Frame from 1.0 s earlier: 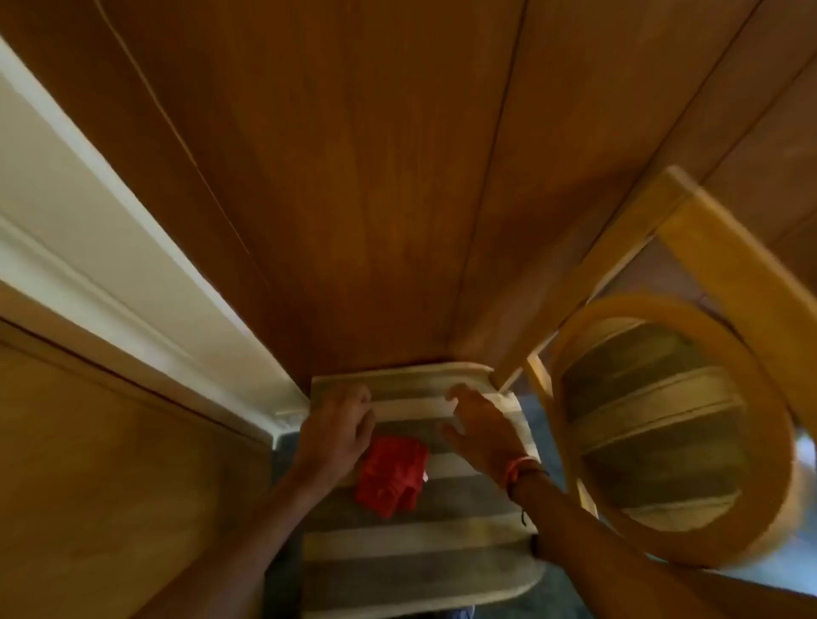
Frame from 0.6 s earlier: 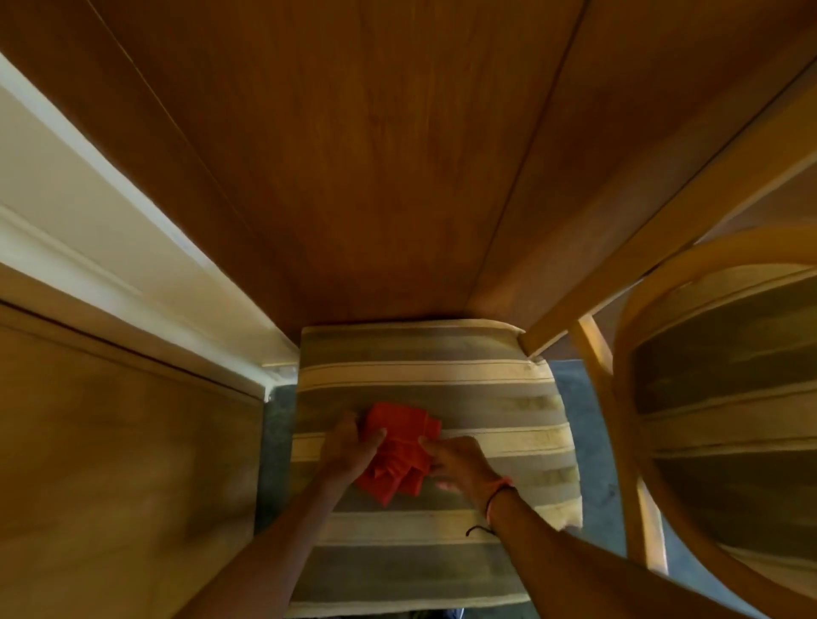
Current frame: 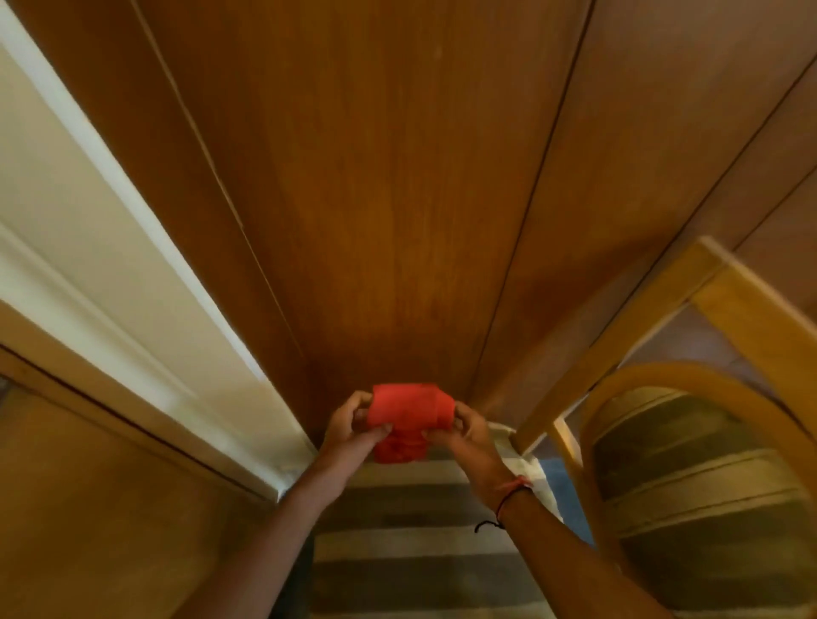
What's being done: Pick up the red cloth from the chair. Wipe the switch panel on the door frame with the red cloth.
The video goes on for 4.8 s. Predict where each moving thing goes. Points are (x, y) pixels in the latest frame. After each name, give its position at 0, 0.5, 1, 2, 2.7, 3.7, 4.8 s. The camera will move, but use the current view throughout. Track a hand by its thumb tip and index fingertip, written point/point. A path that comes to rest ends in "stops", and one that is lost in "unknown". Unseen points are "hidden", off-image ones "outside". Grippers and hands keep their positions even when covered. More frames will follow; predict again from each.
red cloth: (408, 419) (220, 30) hidden hidden hidden hidden hidden
left hand: (392, 425)/(385, 403) (212, 86)/(179, 33) unknown
right hand: (429, 440)/(433, 411) (329, 134)/(347, 86) unknown

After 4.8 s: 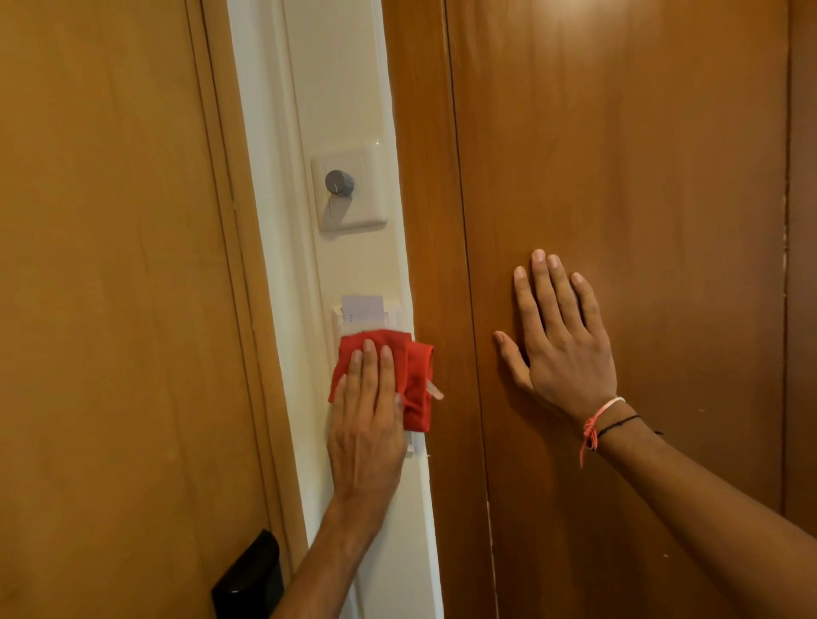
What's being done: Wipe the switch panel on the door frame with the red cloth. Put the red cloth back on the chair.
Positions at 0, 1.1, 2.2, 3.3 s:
red cloth: (384, 376) (392, 387) (592, 432) outside
left hand: (405, 404)/(379, 360) (376, 368)/(349, 345) (564, 395)/(536, 366) outside
right hand: (501, 326)/(531, 264) (509, 330)/(534, 266) (626, 407)/(611, 400) outside

